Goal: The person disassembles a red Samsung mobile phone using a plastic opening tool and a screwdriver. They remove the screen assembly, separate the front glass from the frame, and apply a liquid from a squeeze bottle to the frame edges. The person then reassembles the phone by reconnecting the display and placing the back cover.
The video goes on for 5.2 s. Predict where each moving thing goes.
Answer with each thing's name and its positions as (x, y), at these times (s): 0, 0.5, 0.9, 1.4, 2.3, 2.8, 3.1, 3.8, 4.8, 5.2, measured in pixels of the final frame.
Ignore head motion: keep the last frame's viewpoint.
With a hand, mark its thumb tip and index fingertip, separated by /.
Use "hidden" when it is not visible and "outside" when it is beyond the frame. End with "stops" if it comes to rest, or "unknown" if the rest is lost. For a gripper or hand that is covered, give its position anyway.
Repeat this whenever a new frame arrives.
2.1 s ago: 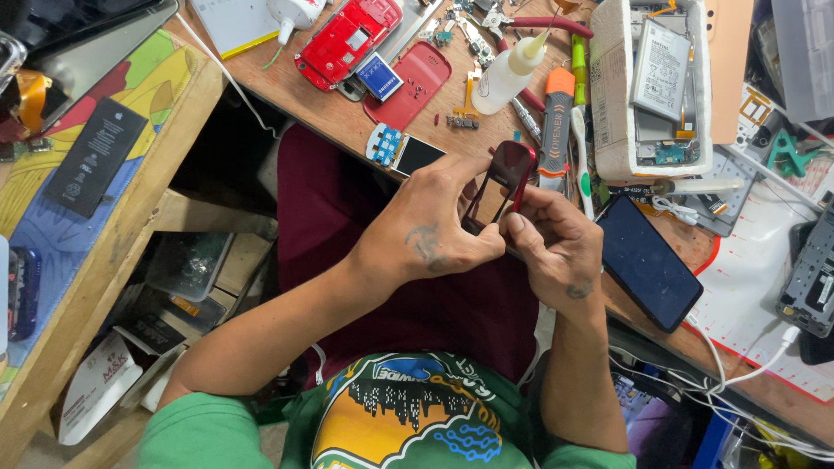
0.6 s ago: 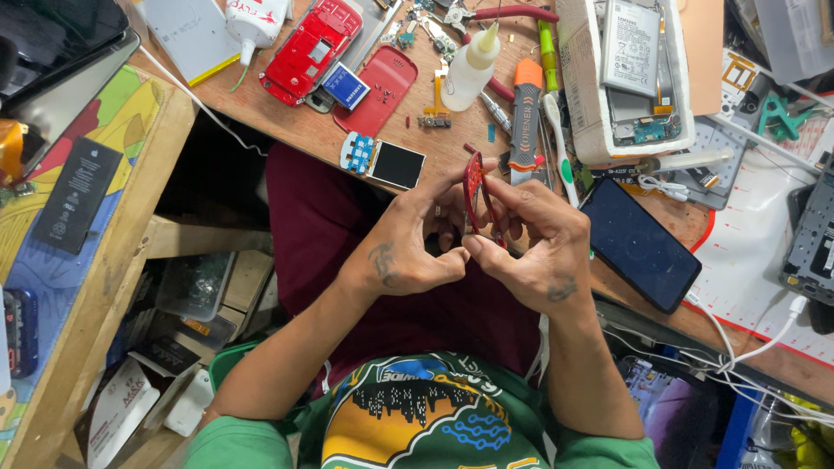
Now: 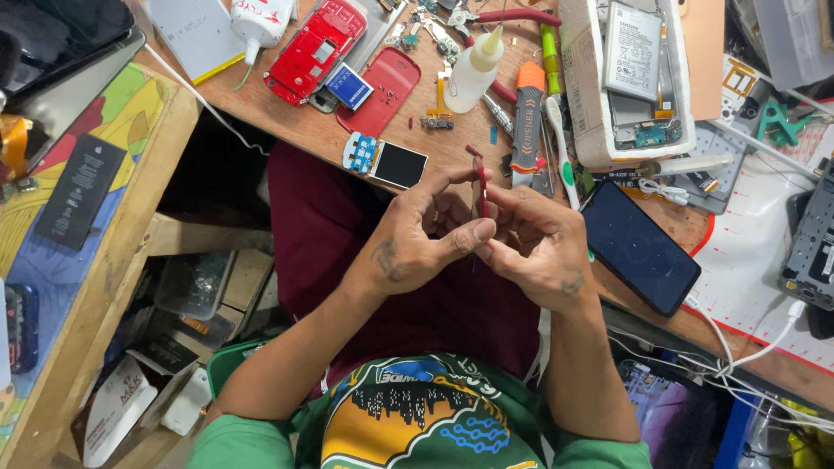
red phone front frame: (482, 202) (490, 216) (490, 218) (485, 215) (431, 223) (430, 219) (429, 222) (433, 222) stops
black phone front glass panel: (474, 212) (476, 210) (475, 211) (471, 208) (425, 236) (423, 234) (423, 235) stops
squeeze bottle with needle tip: (472, 74) (472, 74) (472, 74) (472, 74) (508, 104) (527, 205) (520, 215) (527, 221) (550, 222) (557, 129)
left hand: (487, 233)/(487, 173) (478, 229)/(481, 180) (478, 230)/(487, 185) (476, 228)/(475, 183) (402, 219)/(452, 187) (396, 214)/(446, 185) (394, 213)/(449, 187) (397, 218)/(447, 189) (405, 220)/(445, 190) (405, 222)/(445, 192)
right hand: (478, 242)/(482, 187) (488, 248)/(478, 218) (488, 248)/(477, 215) (480, 252)/(474, 214) (489, 132)/(517, 97) (521, 231)/(529, 172) (518, 241)/(515, 182) (523, 250)/(522, 191) (541, 245)/(549, 186) (527, 156)/(575, 95)

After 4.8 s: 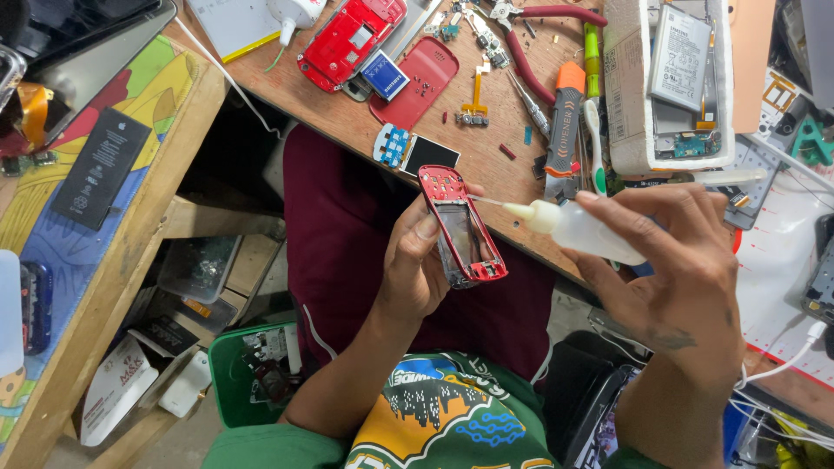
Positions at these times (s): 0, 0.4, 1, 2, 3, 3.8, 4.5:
red phone front frame: (463, 224) (461, 225) (458, 225) (479, 226) (482, 219) (486, 213) (487, 208)
black phone front glass panel: (453, 237) (453, 238) (451, 238) (470, 240) (472, 239) (477, 239) (479, 234)
squeeze bottle with needle tip: (586, 231) (602, 135) (527, 99) (536, 104) stops
left hand: (433, 219)/(473, 189) (433, 220)/(472, 191) (429, 220)/(469, 191) (451, 223)/(486, 191) (451, 220)/(486, 192) (454, 218)/(486, 190) (457, 217)/(487, 188)
right hand: (572, 253)/(590, 194) (568, 161)/(624, 101) (486, 121)/(551, 79) (488, 283)/(508, 255) (499, 261)/(518, 241) (513, 242)/(527, 230) (516, 230)/(530, 224)

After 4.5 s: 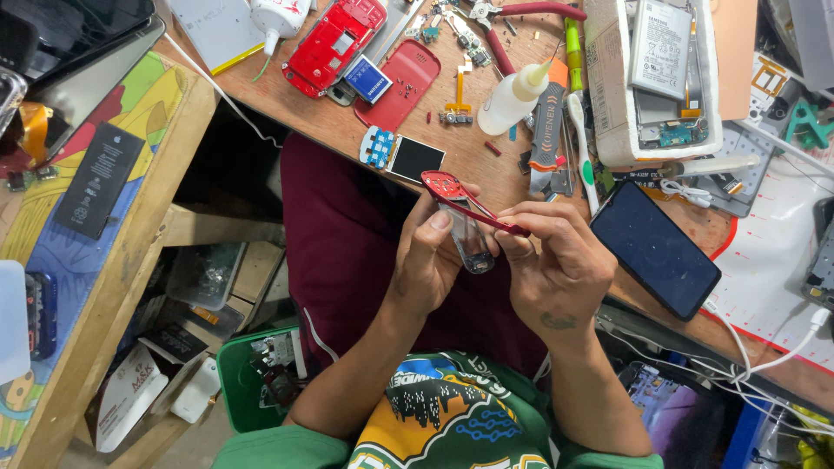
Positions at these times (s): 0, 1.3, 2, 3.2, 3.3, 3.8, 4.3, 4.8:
red phone front frame: (470, 206) (472, 202) (469, 202) (483, 225) (484, 225) (483, 211) stops
left hand: (442, 216)/(472, 187) (441, 212)/(469, 184) (443, 215)/(461, 185) (490, 254)/(469, 197) (488, 253)/(470, 197) (480, 242)/(473, 192) stops
right hand: (497, 226)/(511, 220) (503, 217)/(511, 215) (506, 221)/(509, 218) (490, 248)/(490, 235) (492, 238)/(491, 237) (491, 224)/(496, 222) (487, 222)/(494, 224) (483, 224)/(495, 213)

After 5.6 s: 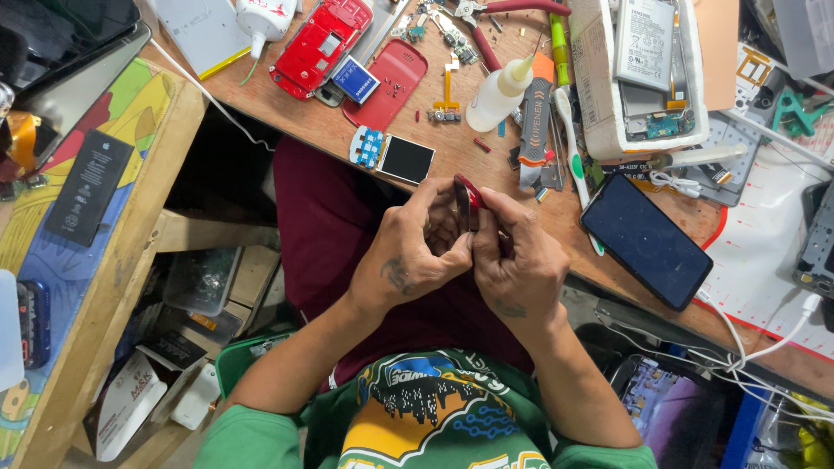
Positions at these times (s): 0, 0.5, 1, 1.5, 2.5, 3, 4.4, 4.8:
red phone front frame: (472, 198) (471, 199) (470, 224) (482, 235) (481, 228) (515, 218) (522, 180) (504, 181)
black phone front glass panel: (463, 212) (463, 213) (461, 231) (467, 237) (458, 245) (450, 234) (421, 204) (420, 200)
left hand: (470, 238)/(464, 189) (469, 238)/(464, 189) (448, 243)/(470, 184) (455, 253)/(485, 191) (456, 256)/(479, 194) (440, 240)/(471, 184) (398, 200)/(438, 185) (415, 234)/(435, 190)
right hand: (482, 210)/(490, 191) (481, 210)/(489, 190) (458, 275)/(492, 204) (466, 284)/(482, 210) (486, 279)/(491, 201) (514, 242)/(499, 205) (508, 232)/(539, 176) (514, 237)/(554, 180)

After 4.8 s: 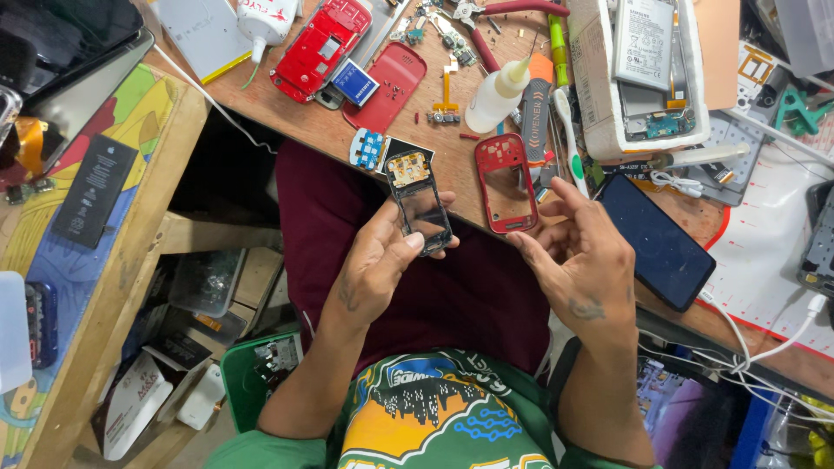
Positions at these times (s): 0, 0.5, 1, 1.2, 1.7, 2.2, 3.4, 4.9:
red phone front frame: (506, 184) (506, 184) (506, 184) (506, 184) (494, 170) (413, 62) stops
black phone front glass panel: (420, 202) (424, 208) (448, 213) (446, 201) (425, 182) (427, 172) (430, 186) (420, 162)
left hand: (416, 236)/(435, 191) (414, 230)/(442, 196) (443, 241)/(460, 215) (441, 227)/(453, 218) (420, 204)/(429, 207) (420, 192)/(424, 205) (368, 169)/(388, 170) (381, 202)/(399, 213)
right hand: (515, 238)/(554, 181) (445, 270)/(484, 221) (452, 265)/(490, 220) (480, 248)/(525, 211) (522, 205)/(539, 185) (496, 211)/(516, 182) (456, 223)/(475, 138) (454, 170)/(438, 136)

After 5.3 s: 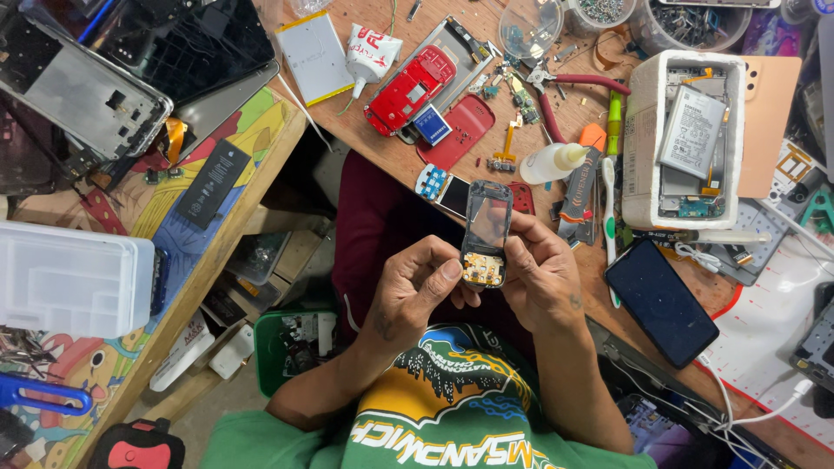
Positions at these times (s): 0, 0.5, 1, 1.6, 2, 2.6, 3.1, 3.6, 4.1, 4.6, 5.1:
red phone front frame: (517, 206) (517, 206) (517, 206) (517, 206) (517, 206) (517, 206) (517, 206) (519, 232) (516, 236) (481, 237) (476, 237)
black phone front glass panel: (486, 234) (490, 231) (494, 226) (487, 230) (487, 228) (499, 227) (482, 219) (467, 215) (484, 223) (481, 232) (482, 230)
left hand: (454, 266)/(465, 274) (454, 270)/(465, 271) (460, 274)/(462, 270) (463, 277)/(459, 275) (464, 275)/(458, 273) (480, 251)/(474, 237) (469, 241)/(467, 237) (459, 237)/(456, 234) (474, 247)/(472, 242) (469, 258)/(476, 229) (467, 256)/(476, 228)
right hand: (514, 241)/(498, 215) (515, 240)/(501, 217) (516, 239)/(511, 214) (509, 240)/(502, 215) (509, 242)/(502, 216) (511, 246)/(513, 237) (549, 260)/(563, 240) (505, 263)/(545, 228) (496, 269)/(544, 240) (472, 272)/(515, 234) (473, 271)/(518, 231)

